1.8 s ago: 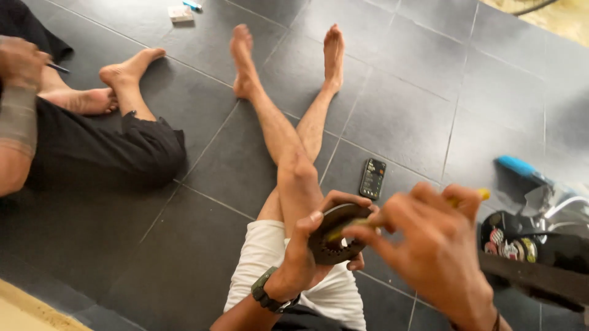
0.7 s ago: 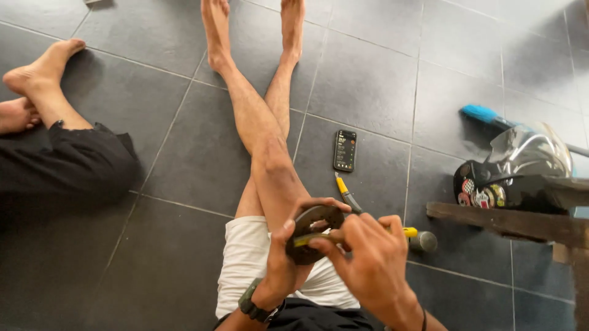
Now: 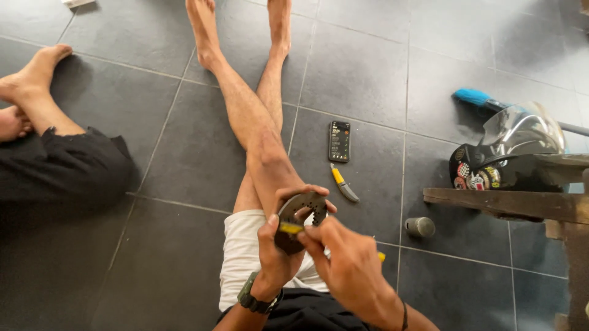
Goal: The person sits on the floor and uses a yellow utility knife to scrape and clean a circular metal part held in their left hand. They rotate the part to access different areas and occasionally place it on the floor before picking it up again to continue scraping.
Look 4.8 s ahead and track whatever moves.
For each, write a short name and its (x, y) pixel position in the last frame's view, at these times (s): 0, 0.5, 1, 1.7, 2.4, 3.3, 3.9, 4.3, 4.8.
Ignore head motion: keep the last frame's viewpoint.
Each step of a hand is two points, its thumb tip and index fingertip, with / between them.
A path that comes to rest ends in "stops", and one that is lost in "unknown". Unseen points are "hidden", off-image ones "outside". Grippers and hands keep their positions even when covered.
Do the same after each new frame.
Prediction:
dark round toothed metal clutch plate: (300, 222) (289, 224) (285, 222) (272, 217) (261, 218) (267, 217) (261, 215) stops
yellow-handled wire brush: (329, 242) (329, 231) (327, 224) (322, 220) (303, 226) (304, 236) (315, 205) (296, 231) (304, 224)
left hand: (277, 215)/(310, 196) (261, 221)/(291, 193) (259, 220)/(285, 190) (244, 218)/(268, 186) (232, 220)/(256, 191) (238, 209)/(271, 190) (235, 208)/(264, 188) (230, 206)/(263, 185) (230, 211)/(262, 188)
right hand: (304, 238)/(313, 240) (306, 226)/(316, 230) (303, 215)/(315, 222) (296, 215)/(303, 221) (277, 227)/(285, 224) (272, 237)/(289, 242) (285, 200)/(302, 204) (266, 235)/(278, 234) (274, 221)/(284, 229)

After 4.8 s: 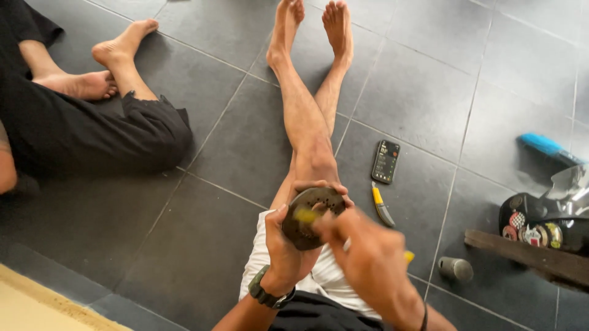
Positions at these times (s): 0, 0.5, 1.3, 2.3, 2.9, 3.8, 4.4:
dark round toothed metal clutch plate: (313, 217) (316, 216) (321, 216) (312, 215) (312, 213) (314, 214) (322, 207)
yellow-handled wire brush: (352, 235) (359, 229) (365, 230) (347, 235) (364, 210) (363, 221) (389, 195)
left hand: (288, 206)/(321, 190) (292, 200)/(330, 187) (300, 194)/(346, 184) (293, 197)/(330, 188) (298, 190)/(334, 184) (297, 195)/(335, 187) (302, 184)/(338, 173)
right hand: (323, 225)/(332, 235) (330, 220)/(339, 230) (331, 222)/(348, 234) (313, 231)/(331, 237) (332, 205)/(349, 216) (328, 215)/(347, 224) (374, 190)/(383, 201)

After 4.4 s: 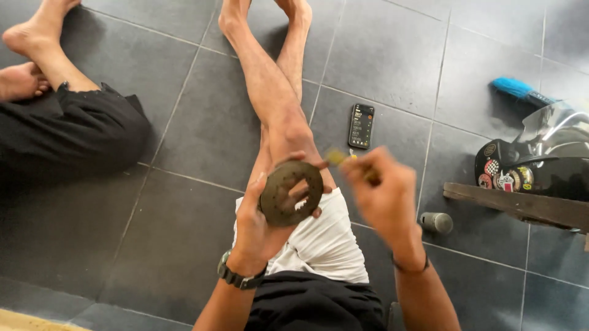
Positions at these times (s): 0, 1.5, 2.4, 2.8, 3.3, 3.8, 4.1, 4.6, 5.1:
dark round toothed metal clutch plate: (291, 193) (283, 153) (256, 132) (255, 135) (256, 142) (252, 151) (268, 160) (274, 165) (276, 166)
bunch of thin metal clutch rings: hidden hidden hidden hidden hidden hidden hidden (317, 152) (328, 143)
yellow-handled wire brush: (361, 169) (386, 187) stops
yellow and grey utility knife: hidden (337, 156) (301, 98) (310, 100) (314, 114) (311, 136) (314, 146) (357, 151) (361, 160)
left hand: (265, 172)/(304, 153) (251, 139)/(285, 121) (218, 117)/(259, 97) (218, 119)/(260, 101) (219, 126)/(259, 108) (216, 135)/(258, 117) (227, 149)/(270, 121) (248, 144)/(275, 123) (272, 143)/(271, 149)
right hand: (346, 165)/(356, 175) (344, 162)/(338, 142) (296, 121)/(301, 116) (292, 128)/(299, 124) (293, 137)/(305, 136) (289, 159)/(310, 162) (292, 167)/(310, 142) (344, 135)/(349, 134) (360, 139)/(348, 140)

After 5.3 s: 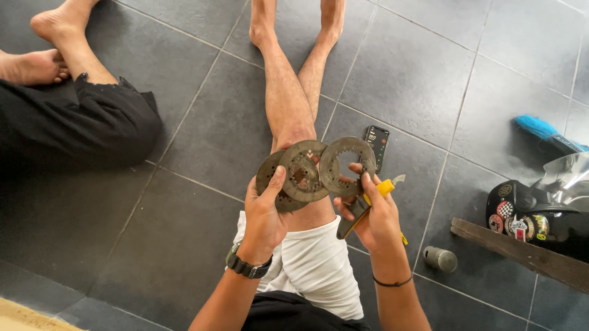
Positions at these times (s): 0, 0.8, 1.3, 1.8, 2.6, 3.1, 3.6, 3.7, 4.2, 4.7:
dark round toothed metal clutch plate: (282, 182) (276, 176) (281, 177) (285, 183) (297, 200) (326, 245) (325, 223) (322, 223) (324, 220) (300, 236)
bunch of thin metal clutch rings: (339, 168) (435, 181) (419, 208) (410, 212) (413, 220) stops
yellow and grey utility knife: (368, 202) (439, 220) (419, 227) (401, 229) (376, 248) (376, 278) (372, 262) (370, 261) (363, 277) (357, 286)
left hand: (282, 156)/(280, 162) (249, 161)/(275, 139) (244, 161)/(284, 138) (249, 167)/(285, 143) (259, 184)/(293, 164) (299, 250)/(332, 222) (338, 263)/(326, 195) (336, 264)/(323, 189) (333, 254)/(317, 181) (318, 256)/(304, 205)
right hand: (367, 176)/(354, 167) (439, 195)/(441, 195) (421, 228)/(423, 210) (398, 232)/(404, 213) (362, 238)/(366, 230) (349, 259)/(368, 267) (353, 241)/(367, 249) (350, 240)/(363, 246) (370, 255)/(366, 244) (354, 273)/(349, 261)

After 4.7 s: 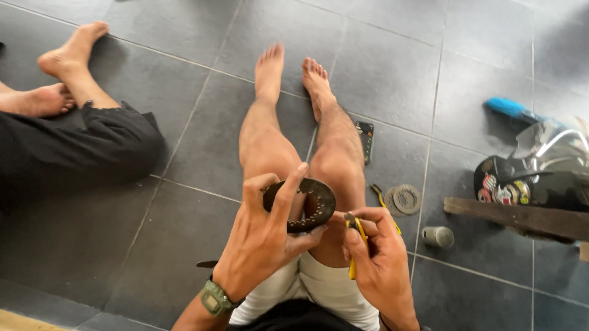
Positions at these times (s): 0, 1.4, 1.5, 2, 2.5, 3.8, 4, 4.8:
dark round toothed metal clutch plate: (300, 204) (321, 196) (316, 196) (322, 195) stops
yellow and grey utility knife: (356, 243) (377, 230) (373, 228) (363, 212) (367, 213) (366, 212) (366, 207) (365, 205)
left hand: (319, 224)/(300, 171) (335, 209)/(326, 164) (331, 209)/(318, 164) (337, 203)/(324, 163) (333, 203)/(327, 164) (331, 206)/(326, 165) (329, 200)/(324, 161) (331, 186)/(316, 153)
right hand: (351, 231)/(347, 224) (357, 223)/(362, 211) (354, 220)/(357, 206) (347, 203)/(350, 192) (346, 210)/(349, 197) (346, 209)/(349, 198) (344, 203)/(347, 192) (344, 198)/(350, 192)

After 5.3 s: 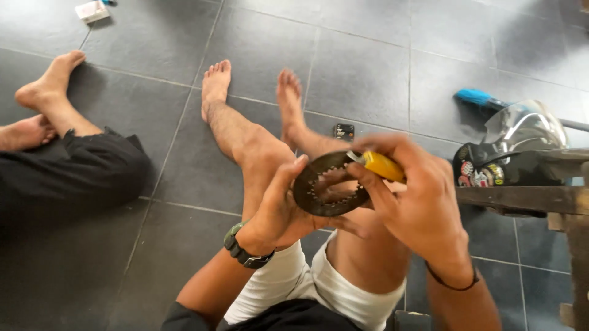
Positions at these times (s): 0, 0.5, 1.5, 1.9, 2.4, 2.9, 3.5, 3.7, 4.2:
dark round toothed metal clutch plate: (333, 183) (344, 158) (343, 137) (329, 139) (331, 144) (326, 145) (325, 147) stops
yellow and grey utility knife: (385, 167) (414, 160) (378, 133) (351, 141) (354, 142) (343, 150) (347, 146) (347, 147) (342, 148)
left hand: (304, 157)/(361, 168) (313, 139)/(367, 121) (323, 114)/(354, 113) (314, 118)/(336, 118) (326, 127)/(345, 127) (323, 128)/(341, 124) (318, 129)/(340, 129) (315, 131)/(335, 128) (304, 134)/(325, 126)
right hand: (352, 166)/(358, 149) (400, 156)/(398, 145) (368, 122)/(376, 123) (341, 134)/(348, 133) (345, 133)/(351, 129) (333, 142)/(339, 141) (338, 137)/(343, 138) (339, 139)/(343, 137) (327, 143)/(335, 142)

